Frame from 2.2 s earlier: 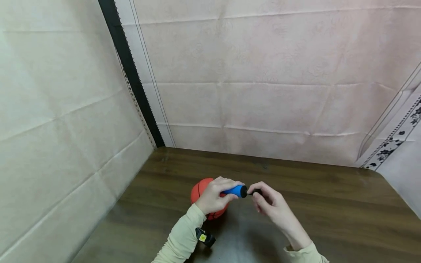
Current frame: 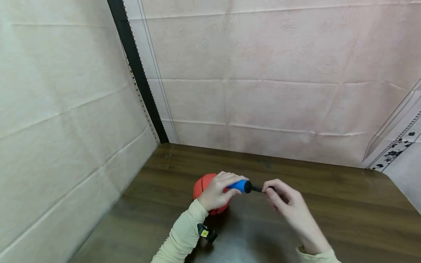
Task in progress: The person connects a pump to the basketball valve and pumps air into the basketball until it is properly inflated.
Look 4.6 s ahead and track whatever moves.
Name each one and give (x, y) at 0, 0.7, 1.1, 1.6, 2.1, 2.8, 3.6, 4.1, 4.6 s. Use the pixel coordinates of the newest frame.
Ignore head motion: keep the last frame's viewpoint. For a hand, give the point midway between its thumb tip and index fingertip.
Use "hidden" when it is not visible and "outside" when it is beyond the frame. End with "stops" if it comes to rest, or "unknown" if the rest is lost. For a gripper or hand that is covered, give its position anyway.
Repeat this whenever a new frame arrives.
small orange basketball: (212, 194) (211, 194) (212, 194) (210, 194) (209, 193) (210, 194) (213, 199) (225, 201) (227, 200)
blue hand pump with black handle: (238, 186) (241, 187) (242, 190) (237, 186) (236, 184) (239, 185) (247, 191) (262, 193) (267, 193)
left hand: (243, 186) (246, 188) (248, 189) (244, 186) (243, 184) (245, 186) (243, 185) (240, 196) (240, 195)
right hand: (264, 190) (266, 191) (257, 193) (268, 190) (274, 188) (277, 188) (255, 188) (272, 189) (276, 190)

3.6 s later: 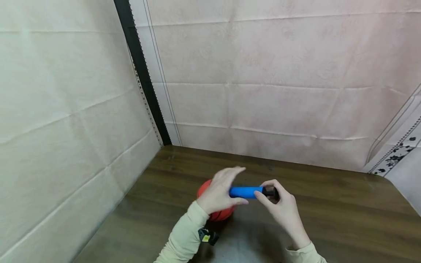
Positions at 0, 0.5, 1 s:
small orange basketball: (216, 200) (228, 202) (229, 202)
blue hand pump with black handle: (249, 193) (264, 195) (269, 195)
left hand: (245, 187) (242, 197) (242, 197)
right hand: (257, 190) (273, 190) (278, 192)

